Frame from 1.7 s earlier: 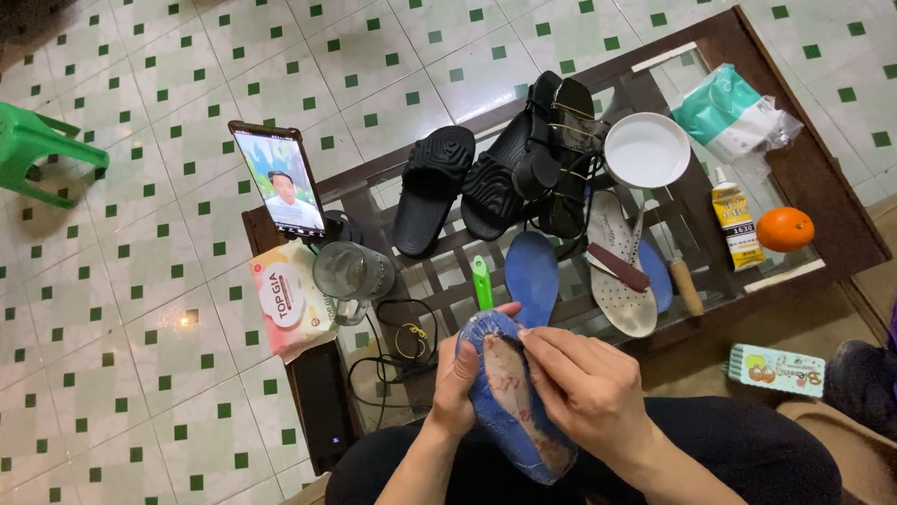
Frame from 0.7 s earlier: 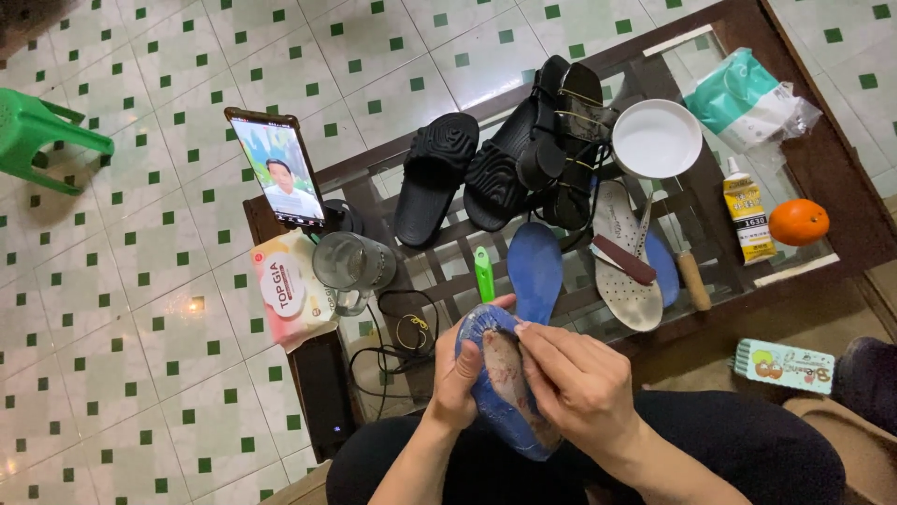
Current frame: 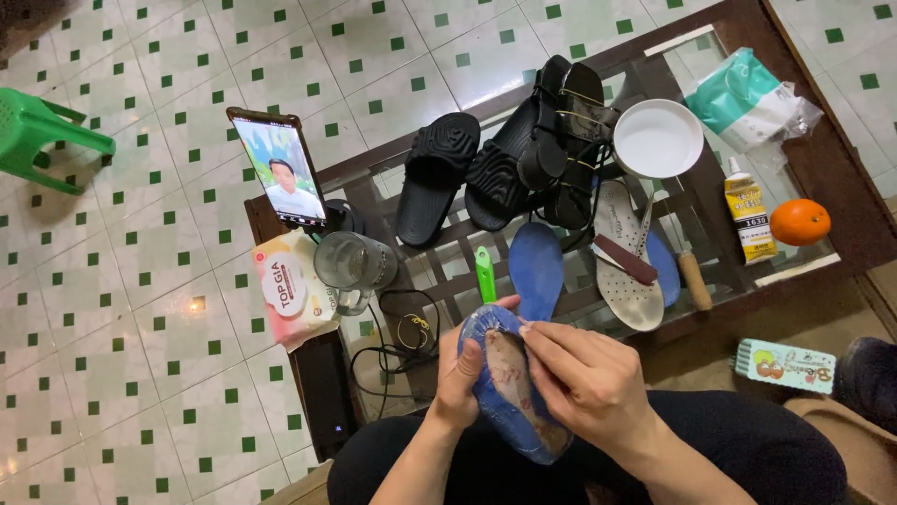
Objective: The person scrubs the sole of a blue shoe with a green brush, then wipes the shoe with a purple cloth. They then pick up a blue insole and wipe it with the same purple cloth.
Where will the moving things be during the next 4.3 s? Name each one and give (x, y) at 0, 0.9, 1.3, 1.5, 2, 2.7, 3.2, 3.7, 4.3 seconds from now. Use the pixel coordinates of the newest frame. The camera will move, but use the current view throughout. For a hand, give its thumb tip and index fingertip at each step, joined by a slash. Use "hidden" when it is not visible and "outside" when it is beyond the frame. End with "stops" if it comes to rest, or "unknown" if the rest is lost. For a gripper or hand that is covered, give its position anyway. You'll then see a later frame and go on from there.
left hand: (475, 341)/(516, 302) (473, 340)/(514, 302) (477, 342)/(515, 301) (483, 343)/(522, 305) (475, 340)/(519, 302) (476, 346)/(517, 304) (472, 352)/(515, 306) (475, 365)/(526, 319) (474, 365)/(525, 318)

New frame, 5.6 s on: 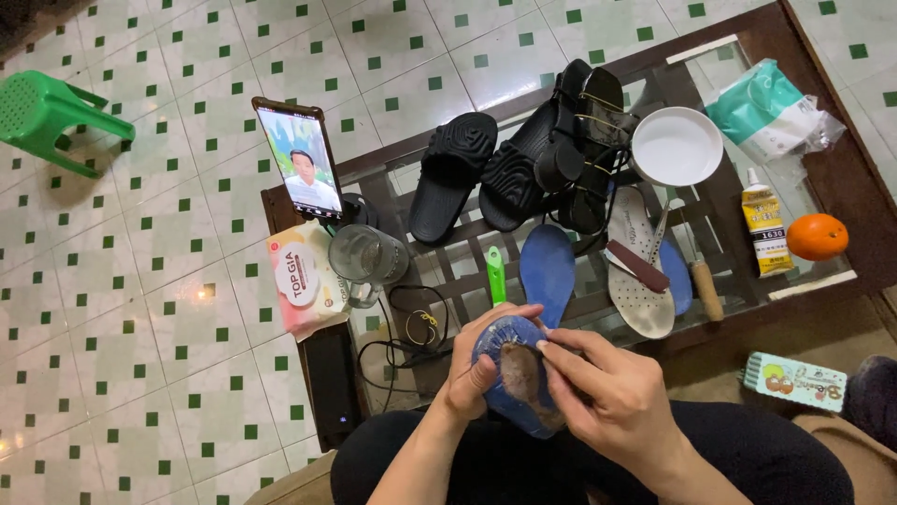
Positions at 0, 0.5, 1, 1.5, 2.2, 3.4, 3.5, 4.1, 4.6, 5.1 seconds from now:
blue shoe with beige patterned underside: (517, 376) (517, 375) (517, 376) (518, 376) (514, 375) (517, 375) (516, 375) (517, 377) (521, 378) (541, 398)
right hand: (550, 363)/(544, 345) (546, 368)/(542, 350) (547, 365)/(541, 345) (550, 365)/(543, 347) (545, 371)/(538, 350) (546, 365)/(543, 345) (546, 364)/(540, 344) (548, 364)/(541, 343) (547, 360)/(543, 339) (569, 371)/(564, 352)

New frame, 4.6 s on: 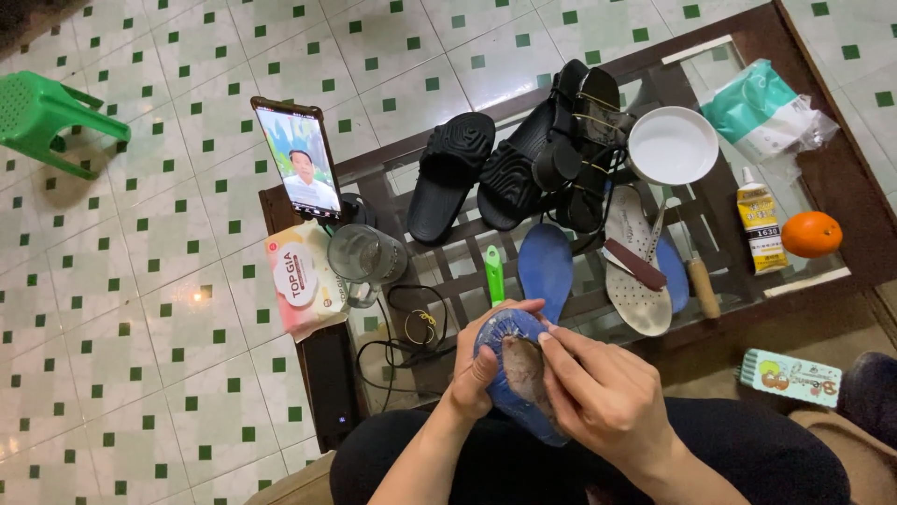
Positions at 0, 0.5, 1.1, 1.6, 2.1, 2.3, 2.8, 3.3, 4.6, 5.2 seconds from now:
blue shoe with beige patterned underside: (520, 376) (540, 395) (548, 400) (564, 414) (558, 413) (548, 407) (530, 388) stops
left hand: (490, 351)/(542, 306) (500, 359)/(556, 314) (513, 360)/(563, 316) (515, 353)/(574, 319) (507, 355)/(568, 320) (499, 351)/(556, 317) (478, 330)/(540, 307) (480, 333)/(542, 307) (488, 344)/(544, 314) (486, 347)/(546, 320)
right hand: (546, 357)/(542, 337) (568, 369)/(563, 349) (576, 369)/(566, 347) (589, 376)/(582, 357) (585, 376)/(576, 357) (572, 372)/(565, 353) (554, 354)/(547, 339) (556, 354)/(549, 340) (556, 360)/(546, 343) (558, 363)/(548, 348)

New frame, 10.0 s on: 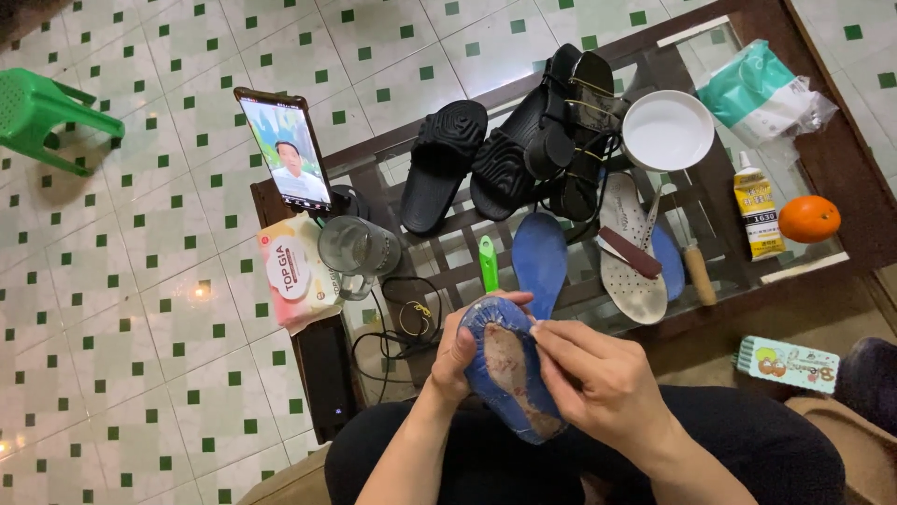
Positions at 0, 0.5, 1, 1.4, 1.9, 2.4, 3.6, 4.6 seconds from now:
blue shoe with beige patterned underside: (510, 370) (510, 369) (509, 369) (510, 369) (512, 371) (509, 374) (510, 374) (516, 412)
small thin metal blade: (527, 331) (528, 330) (527, 332) (527, 331) (530, 331) (530, 338) (530, 336) (535, 357)
left hand: (469, 333)/(530, 301) (468, 331)/(529, 300) (466, 332)/(528, 301) (468, 333)/(529, 301) (469, 335)/(531, 303) (464, 338)/(527, 303) (463, 337)/(529, 307) (464, 336)/(494, 321)
right hand: (540, 351)/(533, 331) (542, 349)/(533, 329) (542, 352)/(532, 332) (541, 351)/(533, 333) (543, 350)/(536, 333) (544, 355)/(534, 337) (546, 356)/(533, 334) (556, 369)/(544, 356)

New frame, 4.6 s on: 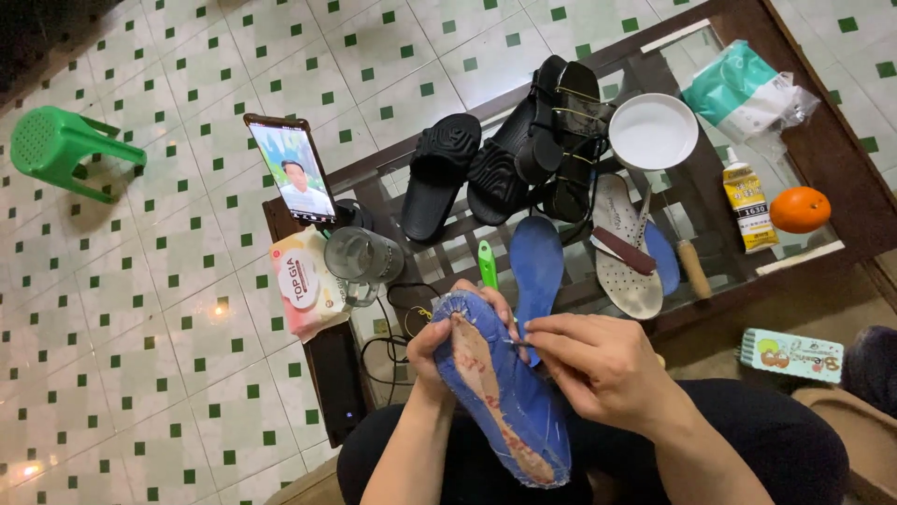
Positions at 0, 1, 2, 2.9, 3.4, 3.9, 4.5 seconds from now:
blue shoe with beige patterned underside: (502, 393) (472, 401) (471, 399) (474, 397) (473, 397) (480, 394) (491, 379)
small thin metal blade: (519, 342) (521, 347) (521, 356) (523, 349) (521, 346) (528, 320) (517, 326)
left hand: (451, 324)/(480, 311) (473, 307)/(522, 330) (474, 313)/(497, 331) (472, 310)/(497, 325) (468, 306)/(506, 324) (464, 304)/(500, 320) (464, 307)/(482, 300)
right hand: (538, 353)/(527, 341) (541, 353)/(522, 342) (542, 360)/(534, 362) (539, 356)/(534, 356) (541, 353)/(533, 352) (548, 335)/(534, 324) (531, 334)/(521, 330)

